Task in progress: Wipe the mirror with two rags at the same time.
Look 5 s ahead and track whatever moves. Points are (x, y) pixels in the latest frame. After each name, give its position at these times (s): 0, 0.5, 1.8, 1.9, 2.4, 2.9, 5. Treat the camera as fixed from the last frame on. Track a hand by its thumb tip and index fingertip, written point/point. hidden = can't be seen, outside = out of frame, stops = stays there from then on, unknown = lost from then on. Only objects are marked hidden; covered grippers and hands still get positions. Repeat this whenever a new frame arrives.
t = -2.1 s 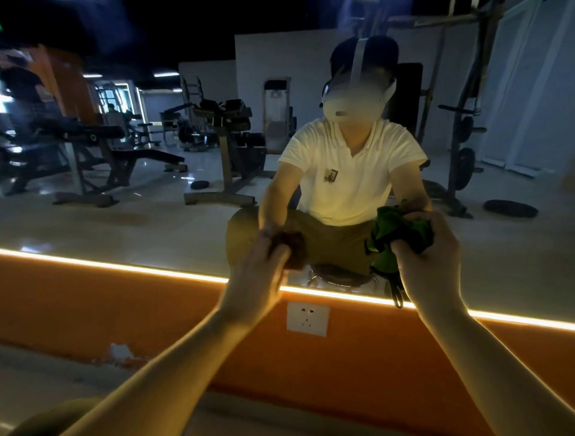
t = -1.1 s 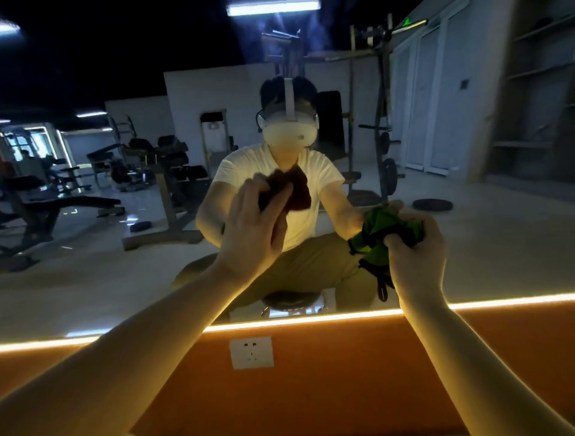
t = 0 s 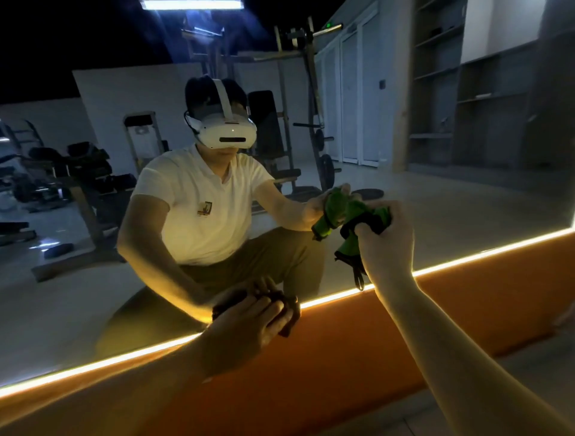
dark reddish-brown rag: (272, 193) (298, 218) (319, 209) (297, 152) (357, 265) (346, 121) (419, 155)
green rag with black trim: (362, 232) (382, 230) (395, 242) (393, 247) (432, 259) (431, 209) (479, 194)
right hand: (363, 229)/(368, 211) (384, 228)/(389, 212) (397, 241)/(402, 225) (397, 241)/(403, 227) (431, 252)/(437, 239) (437, 213)/(444, 193) (485, 199)/(487, 181)

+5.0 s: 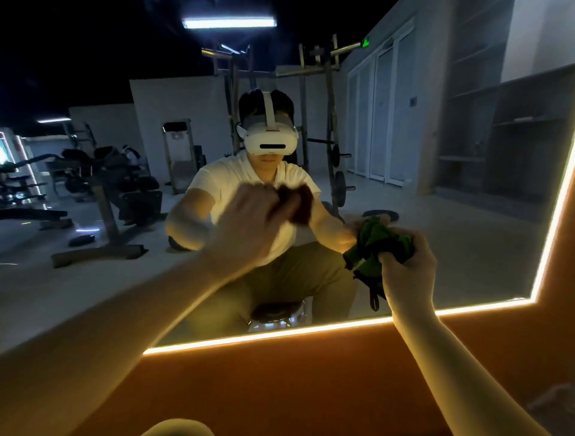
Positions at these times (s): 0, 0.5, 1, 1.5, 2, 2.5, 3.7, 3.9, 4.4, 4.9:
dark reddish-brown rag: (294, 203) (339, 320) (316, 181) (372, 284) (398, 297) (407, 170) (477, 247) (488, 165) (501, 247) (517, 283)
green rag with black trim: (377, 250) (391, 255) (402, 232) (472, 251) (463, 249) (490, 246) outside outside outside outside
left hand: (286, 219)/(295, 191) (324, 337)/(343, 317) (308, 201)/(309, 174) (356, 304)/(373, 278) (385, 318)/(400, 293) (399, 184)/(399, 156) (461, 263)/(487, 230) (479, 183)/(479, 155) (491, 262)/(503, 239) (518, 304)/(517, 291)
right hand: (384, 256)/(386, 236) (394, 258)/(398, 240) (408, 233)/(408, 215) (477, 248)/(484, 231) (468, 248)/(475, 229) (492, 245)/(499, 227) outside/(573, 236) outside outside outside

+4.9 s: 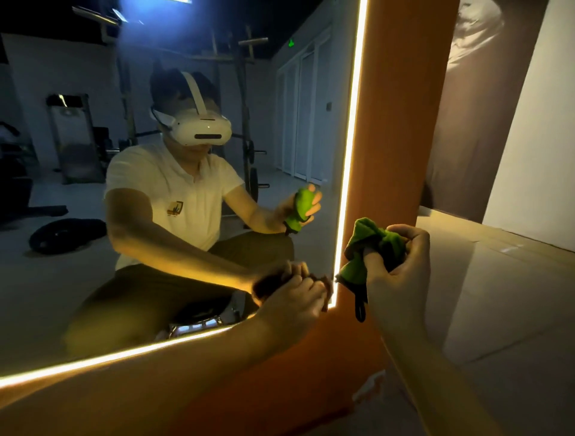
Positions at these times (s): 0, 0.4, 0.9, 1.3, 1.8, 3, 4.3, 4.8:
dark reddish-brown rag: (314, 288) (206, 263) (136, 310) (140, 311) (309, 183) (121, 158) (255, 39) (311, 52)
green rag with black trim: (369, 253) (278, 289) (112, 261) (102, 323) (69, 236) (41, 153) (67, 83) (71, 91)
left hand: (309, 310)/(316, 296) (213, 260)/(198, 236) (142, 288)/(143, 263) (122, 292)/(129, 269) (59, 236)/(64, 210) (51, 152)/(45, 142) (97, 100)/outside (102, 112)/outside
right hand: (365, 246)/(390, 227) (285, 280)/(279, 266) (125, 279)/(122, 274) (134, 270)/(123, 270) (322, 169)/(331, 178) (116, 187)/(104, 145) (235, 62)/(270, 28) (321, 69)/(329, 41)

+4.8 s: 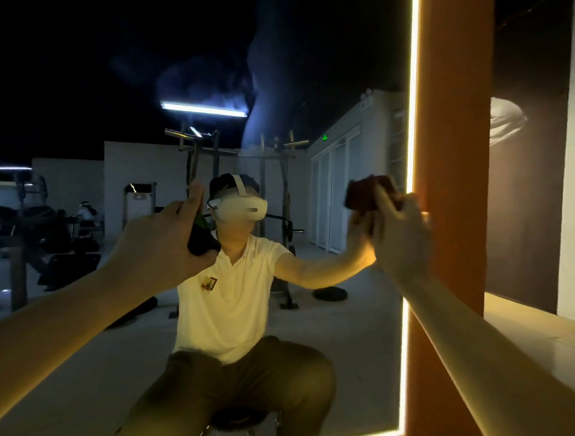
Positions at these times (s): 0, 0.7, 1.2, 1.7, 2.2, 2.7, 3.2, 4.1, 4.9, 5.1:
dark reddish-brown rag: (371, 194) (364, 193) (350, 256) (235, 211) (222, 170) (273, 103) (398, 126) (290, 58) (238, 154) (237, 155)
green rag with black trim: (201, 236) (212, 236) (216, 238) (183, 191) (180, 170) (191, 181) (232, 164) (229, 164) (205, 155) (205, 155)
left hand: (217, 249)/(196, 179) (230, 242)/(197, 180) (234, 244)/(200, 186) (193, 197)/(184, 157) (194, 173)/(185, 125) (206, 187)/(189, 123) (254, 171)/(214, 98) (248, 179)/(230, 120) (222, 164)/(188, 90) (223, 166)/(197, 98)
right hand: (381, 207)/(386, 186) (372, 207)/(369, 187) (359, 269)/(358, 247) (238, 232)/(232, 207) (223, 196)/(220, 167) (258, 126)/(278, 94) (405, 135)/(415, 135) (296, 84)/(297, 56) (239, 179)/(237, 153) (244, 172)/(241, 153)

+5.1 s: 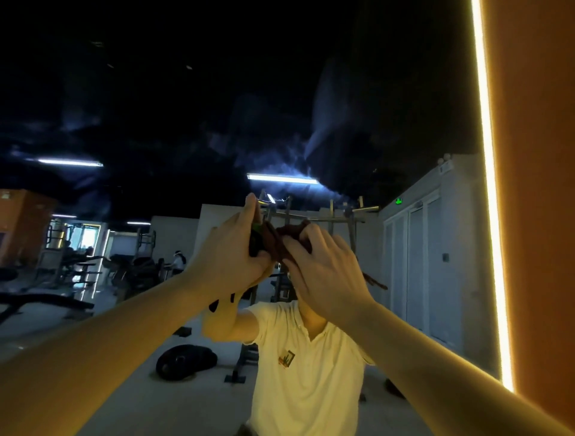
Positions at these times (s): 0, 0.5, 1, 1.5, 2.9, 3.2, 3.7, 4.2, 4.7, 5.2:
dark reddish-brown rag: (286, 241) (303, 137) (377, 105) (409, 87) (328, 74) outside outside outside (410, 2) outside
green rag with black trim: (256, 240) (257, 191) (299, 127) (318, 110) (299, 48) (301, 35) (325, 11) (344, 21) (339, 18) (305, 1)
left hand: (271, 251)/(255, 190) (267, 200)/(255, 148) (313, 137)/(303, 73) (321, 133)/(307, 65) (304, 69)/(291, 9) (306, 53)/(291, 1) (333, 20)/outside (352, 30)/(343, 4) (348, 26)/(344, 6) (316, 7)/outside
right hand: (291, 258)/(290, 239) (309, 155)/(312, 127) (380, 121)/(384, 104) (408, 103)/(420, 73) (338, 69)/(317, 77) outside outside (447, 2)/outside (394, 17)/outside (352, 3)/outside

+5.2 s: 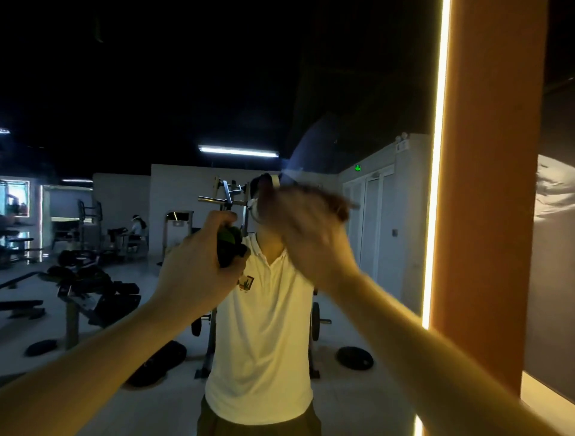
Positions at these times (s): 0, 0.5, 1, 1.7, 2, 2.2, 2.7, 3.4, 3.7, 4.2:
dark reddish-brown rag: (296, 202) (285, 219) (280, 205) (366, 95) (344, 219) (385, 124) (392, 196) (389, 103) (351, 159) (360, 128)
green rag with black trim: (230, 245) (228, 249) (225, 219) (256, 201) (273, 194) (285, 200) (293, 208) (292, 210) (265, 209) (261, 215)
left hand: (245, 252)/(232, 217) (243, 254)/(228, 199) (245, 223)/(224, 160) (271, 203)/(260, 151) (291, 199)/(278, 146) (302, 211)/(293, 155) (309, 220)/(299, 168) (316, 211)/(296, 170) (283, 219)/(271, 171) (279, 221)/(264, 166)
right hand: (292, 220)/(277, 201) (279, 234)/(263, 221) (276, 216)/(258, 206) (354, 121)/(357, 84) (327, 234)/(329, 206) (378, 142)/(387, 106) (380, 210)/(388, 196) (386, 110)/(392, 83) (350, 154)/(352, 149) (367, 114)/(374, 114)

